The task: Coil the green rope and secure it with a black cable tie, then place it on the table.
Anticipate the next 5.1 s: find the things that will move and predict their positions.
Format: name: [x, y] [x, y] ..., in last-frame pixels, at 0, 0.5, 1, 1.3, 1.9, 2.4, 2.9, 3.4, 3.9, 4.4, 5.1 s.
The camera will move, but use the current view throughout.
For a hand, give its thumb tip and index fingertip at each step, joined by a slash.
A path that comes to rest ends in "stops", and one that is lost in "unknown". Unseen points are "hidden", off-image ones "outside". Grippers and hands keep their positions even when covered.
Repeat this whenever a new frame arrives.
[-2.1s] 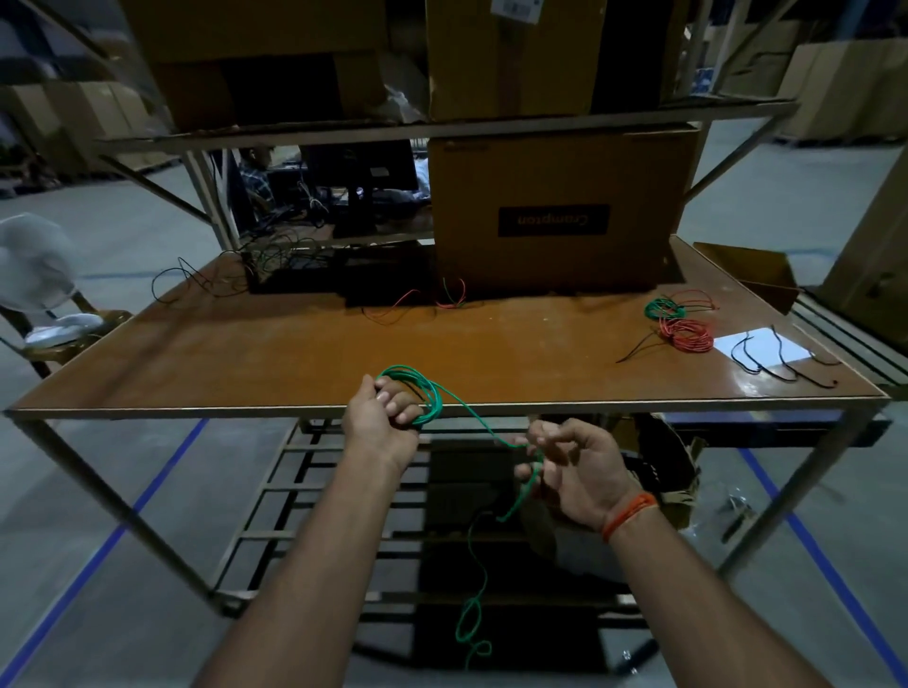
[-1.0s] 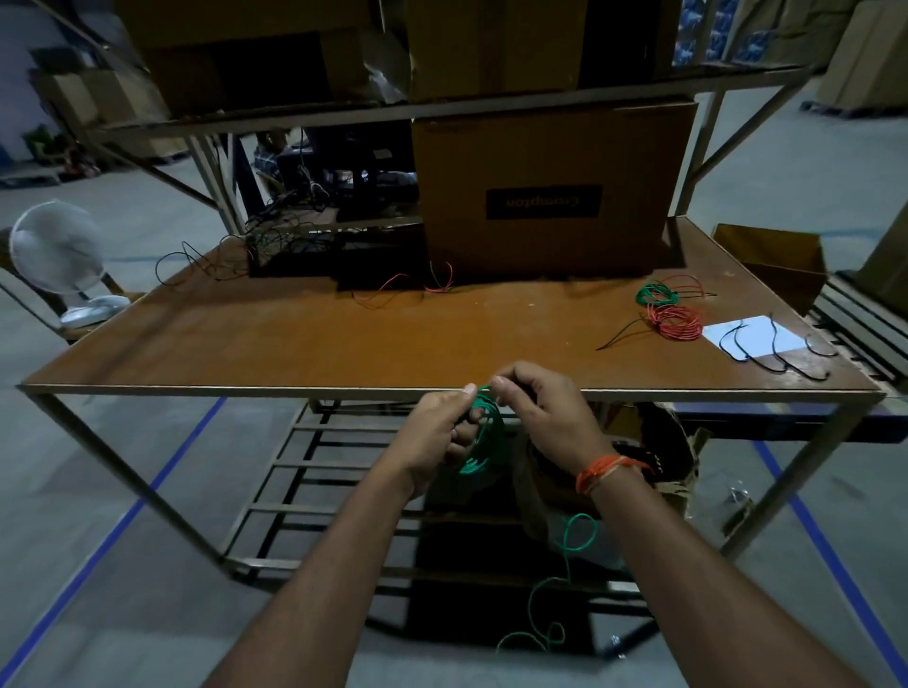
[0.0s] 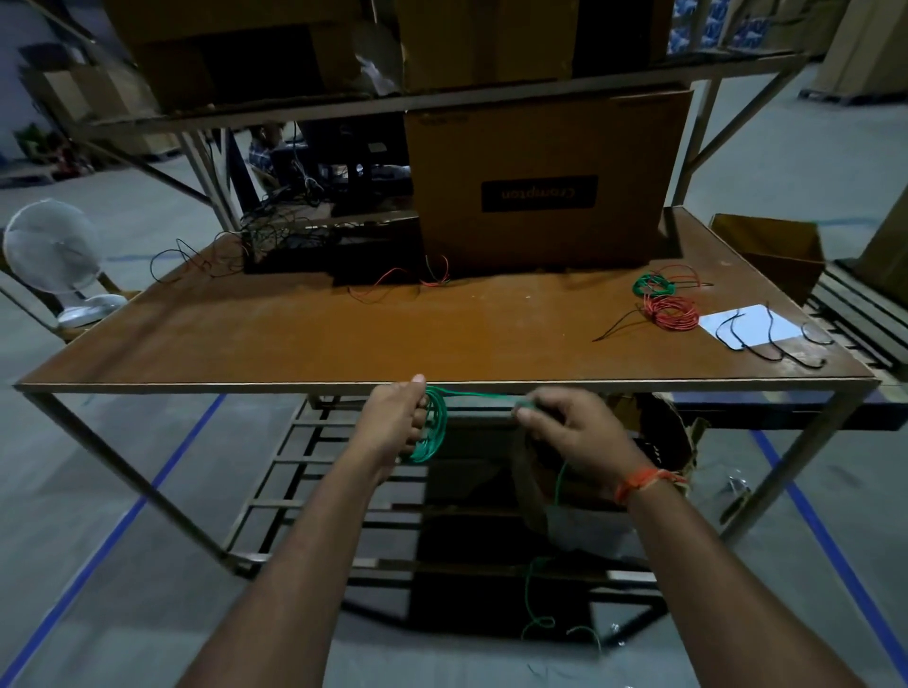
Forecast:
long green rope: [427, 426] [395, 394] [435, 421] [458, 431] [458, 443] [418, 411] [430, 416] [420, 406] [441, 420] [450, 427] [420, 440]
left hand: [419, 376]/[420, 401] [352, 369]/[369, 378] [418, 381]/[436, 409] [446, 386]/[456, 422] [445, 395]/[428, 422] [383, 375]/[397, 393] [422, 373]/[433, 397] [409, 372]/[422, 390] [444, 399]/[440, 430] [443, 398]/[446, 429] [398, 389]/[399, 422]
right hand: [517, 411]/[515, 421] [525, 446]/[524, 442] [466, 425]/[468, 438] [472, 400]/[474, 409] [484, 411]/[486, 427] [466, 456]/[478, 468] [465, 416]/[440, 460] [476, 434]/[475, 426] [453, 436]/[467, 382] [474, 411]/[468, 414] [472, 405]/[468, 413]

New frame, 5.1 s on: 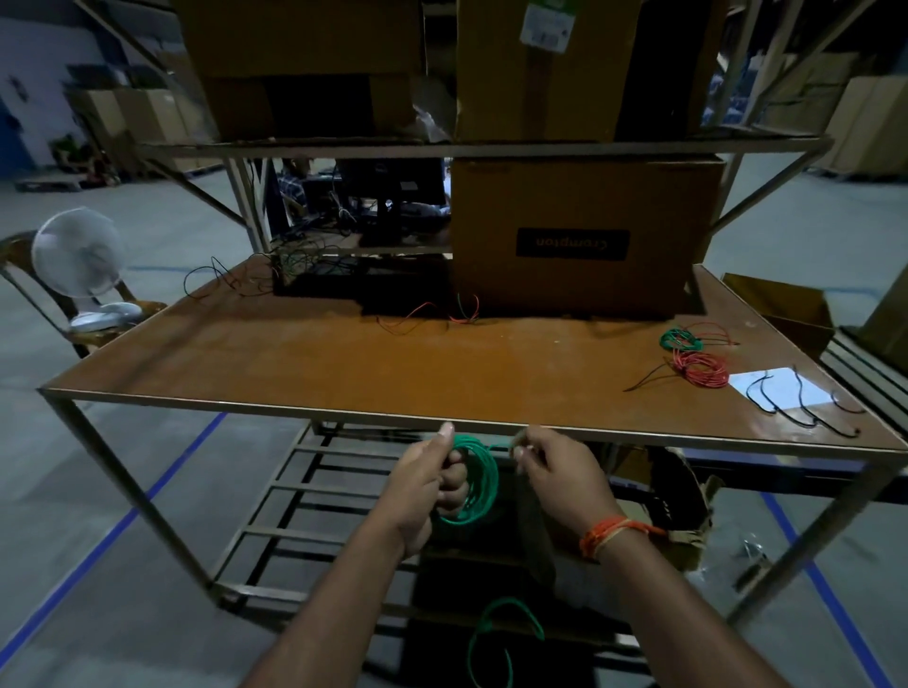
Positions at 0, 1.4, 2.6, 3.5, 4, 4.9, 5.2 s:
long green rope: [468, 479] [526, 415] [490, 379] [528, 432] [515, 427] [484, 410] [475, 402]
left hand: [451, 425]/[451, 459] [504, 372]/[523, 397] [445, 358]/[470, 367] [519, 389]/[515, 414] [480, 384]/[500, 407] [452, 369]/[470, 399] [449, 358]/[460, 390]
right hand: [519, 447]/[515, 455] [539, 392]/[526, 362] [579, 448]/[579, 445] [549, 393]/[549, 394] [526, 405]/[520, 376] [493, 392]/[486, 374] [487, 379]/[478, 369]

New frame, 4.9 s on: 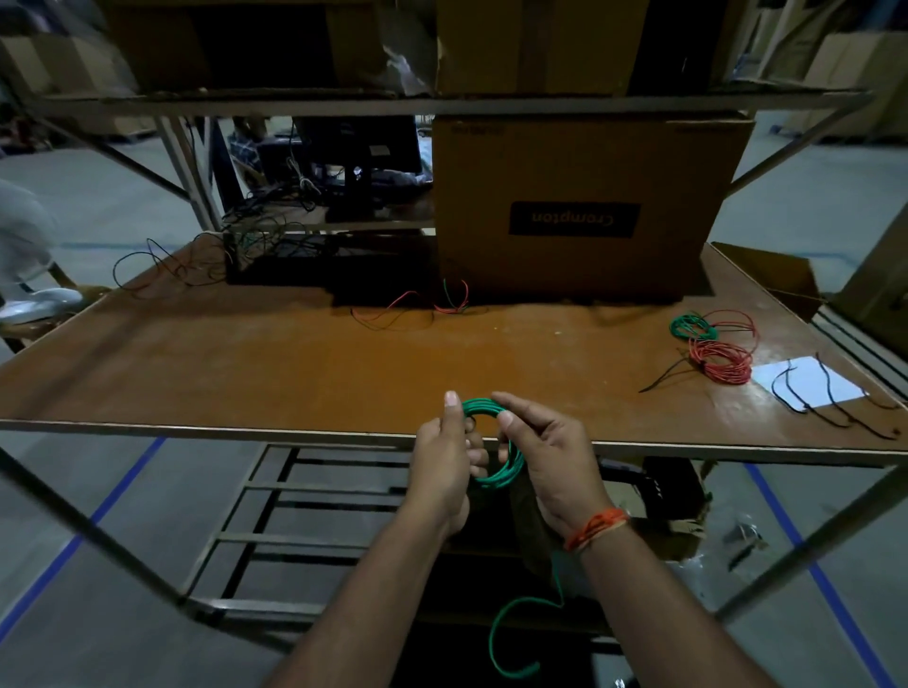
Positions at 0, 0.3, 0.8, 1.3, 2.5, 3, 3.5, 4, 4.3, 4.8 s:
long green rope: [491, 443] [482, 437] [463, 439] [429, 426] [477, 452] [475, 446] [499, 444] [542, 437] [523, 435] [594, 448]
left hand: [450, 392]/[473, 428] [446, 380]/[463, 424] [428, 394]/[429, 417] [381, 395]/[407, 412] [439, 395]/[456, 433] [437, 392]/[457, 428] [472, 398]/[478, 422] [497, 392]/[515, 419] [471, 410]/[497, 425] [542, 403]/[568, 428]
right hand: [501, 419]/[492, 396] [495, 405]/[484, 394] [487, 412]/[480, 410] [539, 477]/[528, 474] [494, 434]/[489, 394] [498, 425]/[482, 389] [517, 419]/[497, 396] [590, 411]/[580, 426] [631, 482]/[602, 458] [663, 484]/[654, 488]

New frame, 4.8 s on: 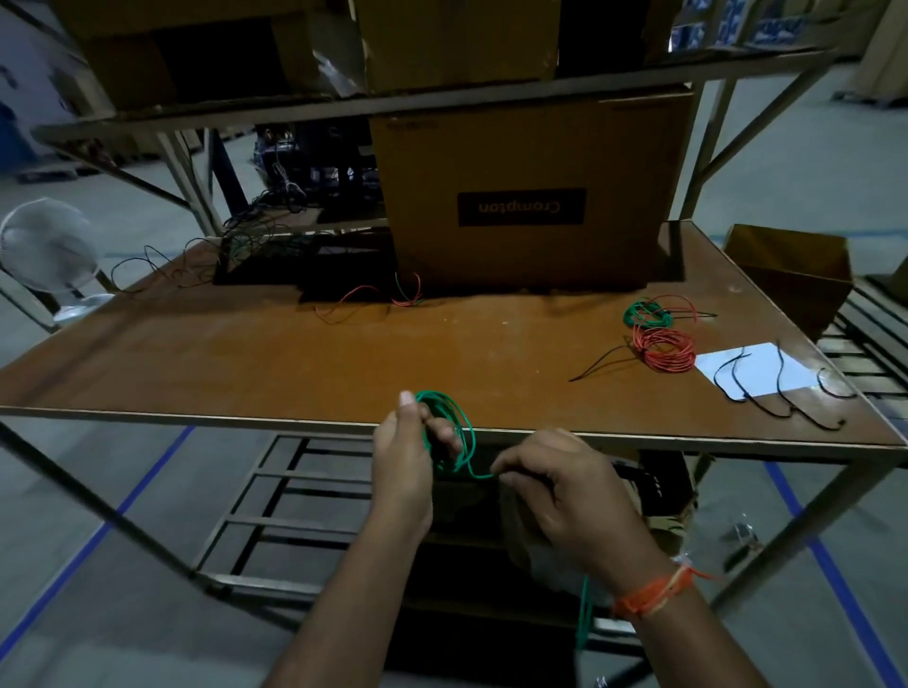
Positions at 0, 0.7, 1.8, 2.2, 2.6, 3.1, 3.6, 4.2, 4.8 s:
long green rope: [445, 433] [491, 476] [403, 437] [391, 446] [432, 439] [449, 427] [474, 413] [469, 437] [424, 347]
left hand: [405, 389]/[429, 414] [492, 428]/[485, 461] [357, 416]/[373, 430] [350, 426]/[364, 440] [401, 401]/[433, 429] [428, 404]/[444, 435] [460, 404]/[479, 420] [444, 384]/[463, 409] [417, 321]/[419, 324]
right hand: [504, 468]/[495, 471] [508, 432]/[510, 430] [496, 500]/[470, 497] [500, 472]/[477, 465] [477, 484]/[484, 480] [465, 470]/[445, 440] [467, 435]/[449, 438] [470, 391]/[454, 370] [444, 323]/[432, 317]

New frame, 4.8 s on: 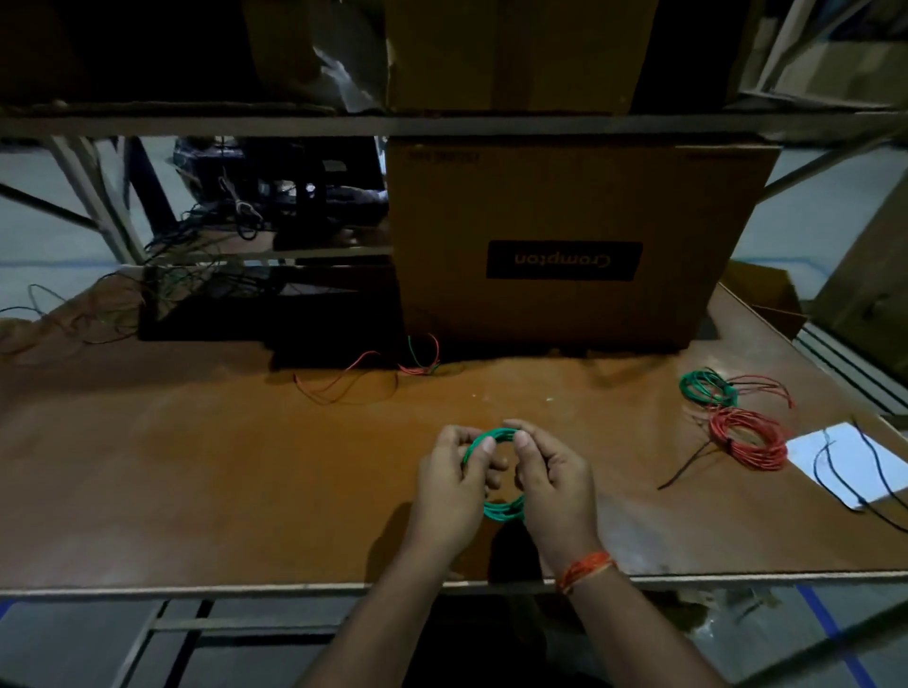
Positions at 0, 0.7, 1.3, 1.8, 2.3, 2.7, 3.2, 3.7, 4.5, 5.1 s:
long green rope: [499, 474] [544, 445] [680, 457] [742, 472] [719, 456] [649, 416] [573, 422] [544, 434] [574, 433] [596, 431]
black cable tie: [816, 468] [816, 468] [816, 468] [816, 468] [834, 462] [740, 402] [618, 406] [592, 422] [626, 382] [644, 377]
left hand: [487, 437]/[489, 440] [549, 403]/[547, 413] [690, 417]/[686, 424] [739, 434]/[742, 440] [712, 417]/[713, 424] [642, 377]/[640, 387] [573, 382]/[569, 394] [539, 396]/[542, 405] [575, 391]/[570, 400] [588, 384]/[593, 406]
right hand: [522, 436]/[503, 427] [562, 408]/[555, 401] [701, 419]/[695, 421] [807, 461]/[796, 476] [851, 477]/[836, 480] [713, 396]/[718, 396] [584, 411]/[578, 400] [554, 421]/[552, 409] [584, 393]/[584, 394] [644, 363]/[646, 342]

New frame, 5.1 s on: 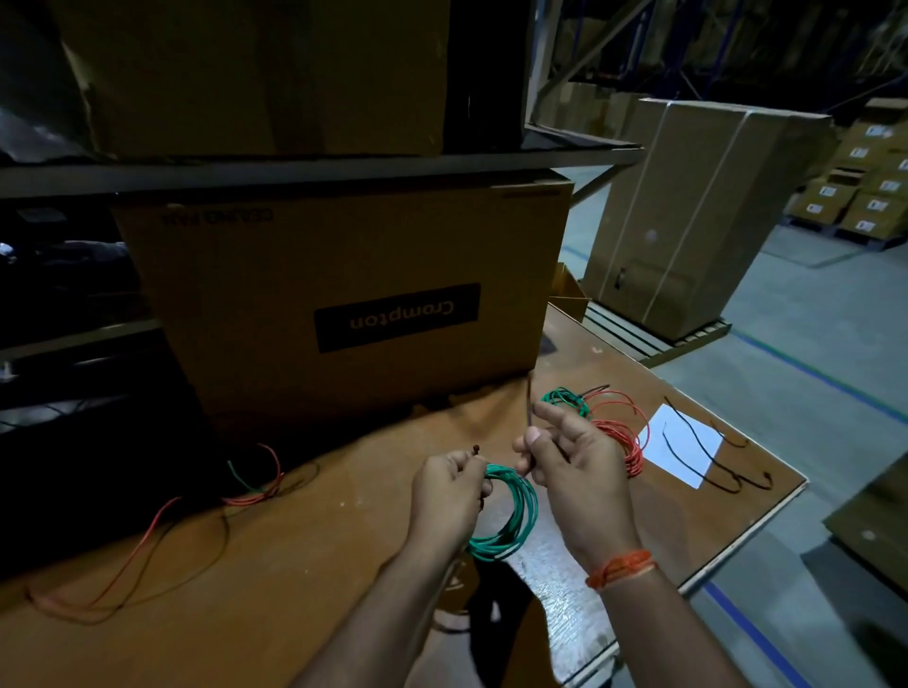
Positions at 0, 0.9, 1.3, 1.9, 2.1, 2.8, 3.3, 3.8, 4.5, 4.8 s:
long green rope: [501, 512] [529, 532] [532, 529] [528, 526] [532, 527] [522, 554] [515, 545] [514, 485] [681, 511] [683, 502]
black cable tie: [528, 433] [525, 468] [528, 462] [523, 461] [523, 462] [537, 458] [520, 452] [469, 441] [593, 481] [596, 489]
left hand: [477, 459]/[489, 483] [512, 458]/[516, 500] [514, 456]/[517, 497] [514, 453]/[521, 487] [512, 453]/[513, 484] [523, 487]/[534, 509] [518, 493]/[514, 524] [478, 445]/[495, 467] [650, 504]/[665, 521] [650, 497]/[664, 522]
right hand: [534, 432]/[529, 408] [529, 458]/[525, 455] [529, 454]/[523, 451] [521, 449]/[518, 449] [517, 441]/[515, 459] [551, 404]/[552, 403] [544, 382]/[546, 383] [549, 375]/[546, 361] [697, 488]/[688, 472] [686, 470]/[680, 464]

